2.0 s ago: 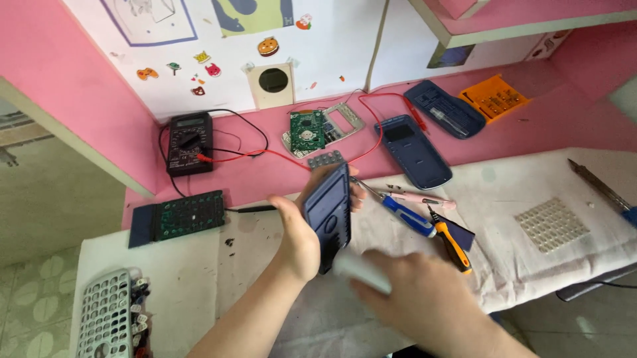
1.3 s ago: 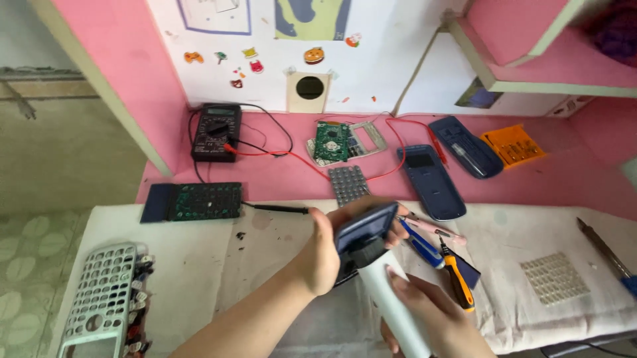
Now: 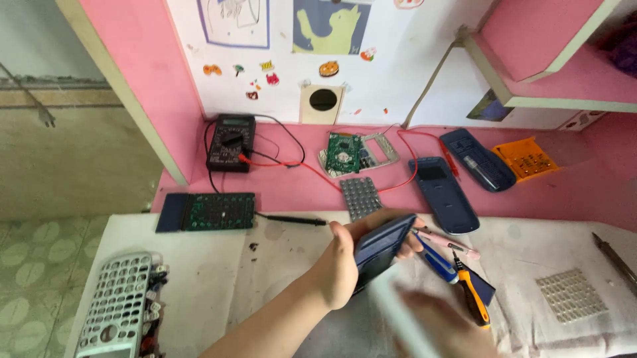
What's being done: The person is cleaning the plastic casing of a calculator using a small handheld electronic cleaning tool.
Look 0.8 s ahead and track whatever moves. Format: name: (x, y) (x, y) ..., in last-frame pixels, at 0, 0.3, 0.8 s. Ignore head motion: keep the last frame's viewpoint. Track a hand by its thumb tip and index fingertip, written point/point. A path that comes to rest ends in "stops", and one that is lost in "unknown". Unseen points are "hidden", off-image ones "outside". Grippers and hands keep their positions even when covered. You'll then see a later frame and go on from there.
right hand: (410, 338)/(406, 293) (401, 351)/(394, 294) (412, 341)/(399, 279)

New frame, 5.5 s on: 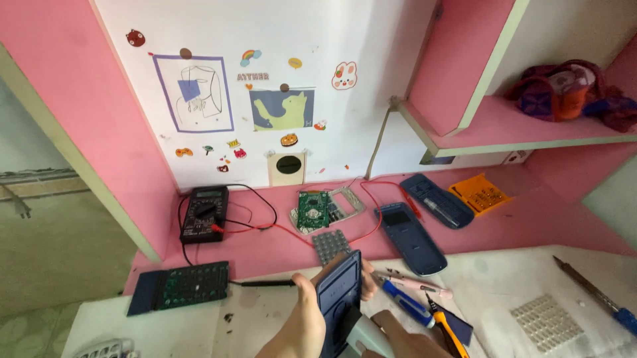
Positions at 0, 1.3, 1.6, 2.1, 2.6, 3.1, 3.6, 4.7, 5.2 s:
dark blue calculator back casing: (339, 301) (336, 310) (338, 312) (340, 313) (340, 315) (340, 311) (343, 310) (365, 312) (366, 312)
white handheld cleaning brush: (369, 340) outside outside outside outside outside outside outside outside
left hand: (293, 276)/(367, 266) (289, 280)/(372, 286) (292, 282)/(374, 285) (294, 285)/(376, 288) (298, 285)/(379, 288) (294, 284)/(380, 280) (296, 280)/(383, 273) (339, 306)/(401, 284) (340, 306)/(403, 288)
right hand: (362, 351)/(370, 327) outside (362, 354)/outside (359, 349)/outside (380, 328)/outside (353, 355)/outside (369, 342)/outside (393, 343)/outside (402, 336)/outside

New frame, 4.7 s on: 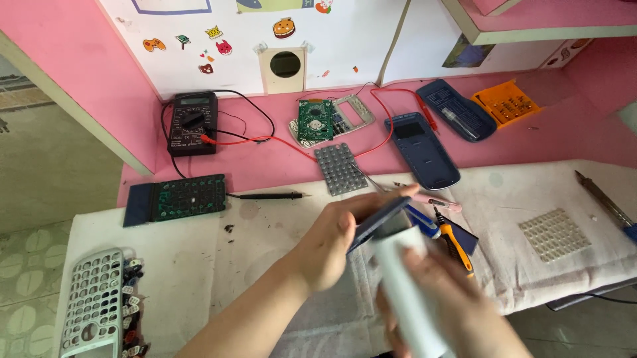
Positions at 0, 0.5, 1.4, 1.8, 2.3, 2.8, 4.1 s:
dark blue calculator back casing: (374, 224) (376, 224) (389, 242) (379, 233) (372, 227) (338, 228) (354, 239)
white handheld cleaning brush: (410, 289) (417, 290) (412, 305) (417, 292) (408, 299) (388, 318) (400, 300)
left hand: (344, 217)/(417, 194) (346, 217)/(420, 198) (369, 255)/(425, 220) (351, 233)/(416, 213) (337, 222)/(415, 206) (285, 159)/(384, 162) (316, 185)/(406, 200)
right hand: (400, 254)/(378, 288) (411, 248)/(384, 274) (403, 285)/(385, 278) (413, 251)/(392, 265) (411, 277)/(381, 263) (401, 308)/(357, 310) (401, 275)/(369, 275)

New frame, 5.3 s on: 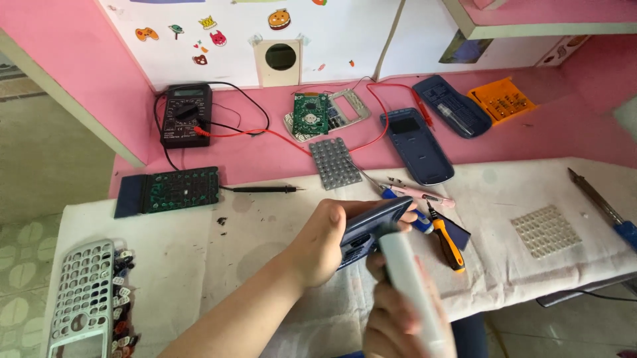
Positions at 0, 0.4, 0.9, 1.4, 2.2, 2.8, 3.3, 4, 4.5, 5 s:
dark blue calculator back casing: (369, 230) (370, 227) (371, 227) (365, 227) (375, 226) (377, 226) (378, 226) (367, 226) (380, 232) (407, 240)
white handheld cleaning brush: (413, 289) (437, 282) (387, 290) (356, 309) (408, 293) (415, 290) (409, 294) (414, 322) (412, 292) (421, 280)
left hand: (337, 211)/(406, 221) (338, 207)/(410, 210) (341, 206)/(409, 215) (330, 194)/(410, 217) (338, 202)/(416, 209) (343, 208)/(414, 211) (344, 208)/(417, 217) (333, 193)/(409, 198) (350, 215)/(416, 211) (385, 240)/(432, 223)
right hand: (415, 260)/(379, 261) (429, 240)/(398, 245) (387, 266)/(360, 271) (361, 285)/(329, 294) (413, 260)/(375, 267) (416, 259)/(381, 268) (412, 263)/(377, 270) (430, 286)/(386, 289) (398, 300)/(398, 276) (406, 293)/(415, 283)

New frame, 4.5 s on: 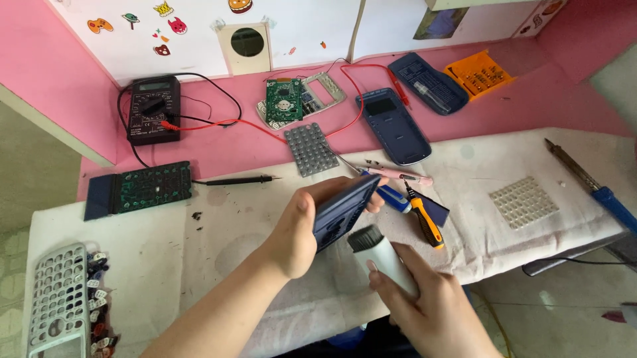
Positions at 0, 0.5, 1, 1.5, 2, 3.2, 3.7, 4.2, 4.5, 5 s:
dark blue calculator back casing: (340, 213) (366, 219) (343, 209) (336, 207) (338, 208) (344, 208) (343, 206) stops
white handheld cleaning brush: (389, 271) (396, 259) (391, 290) (383, 266) (374, 277) (386, 275) (390, 267) (392, 267) (397, 244) (399, 245)
left hand: (303, 198)/(381, 190) (335, 220)/(396, 200) (308, 197)/(383, 186) (301, 196)/(379, 182) (302, 200)/(381, 180) (310, 203)/(380, 190) (310, 201)/(380, 185) (314, 199)/(383, 188) (316, 200)/(381, 196) (316, 197)/(381, 186)
right hand: (375, 279)/(376, 256) (381, 273)/(391, 261) (406, 273)/(377, 281) (370, 287)/(384, 242) (357, 292)/(372, 249) (375, 300)/(372, 247) (384, 288)/(379, 237) (385, 289)/(379, 237) (389, 263)/(395, 217) (392, 261)/(396, 218)

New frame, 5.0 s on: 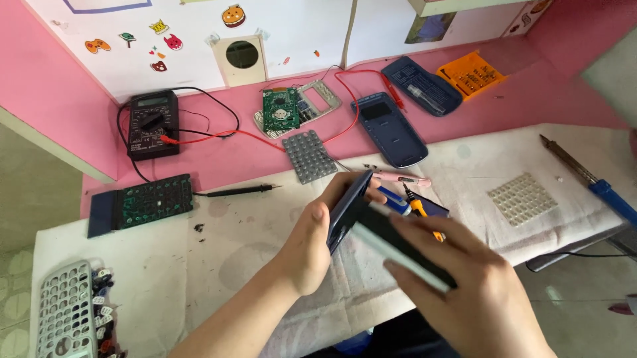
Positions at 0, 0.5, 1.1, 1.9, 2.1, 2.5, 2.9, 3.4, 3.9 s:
dark blue calculator back casing: (347, 210) (349, 211) (345, 209) (356, 209) (361, 212) (361, 212) (351, 209) (349, 213) (334, 231)
white handheld cleaning brush: (401, 249) (406, 246) (396, 260) (395, 249) (392, 250) (389, 275) (390, 278) (399, 269) (397, 258)
left hand: (317, 207)/(381, 191) (319, 208)/(385, 188) (312, 207)/(375, 185) (333, 249)/(385, 199) (334, 252)/(391, 189) (335, 253)/(391, 192) (325, 237)/(383, 188) (316, 244)/(391, 187) (314, 159)/(331, 164)
right hand: (395, 265)/(397, 222) (394, 267)/(400, 221) (387, 279)/(383, 231) (394, 271)/(384, 206) (386, 274)/(386, 236) (364, 292)/(362, 230) (382, 260)/(362, 234) (398, 235)/(382, 251) (395, 263)/(375, 242)

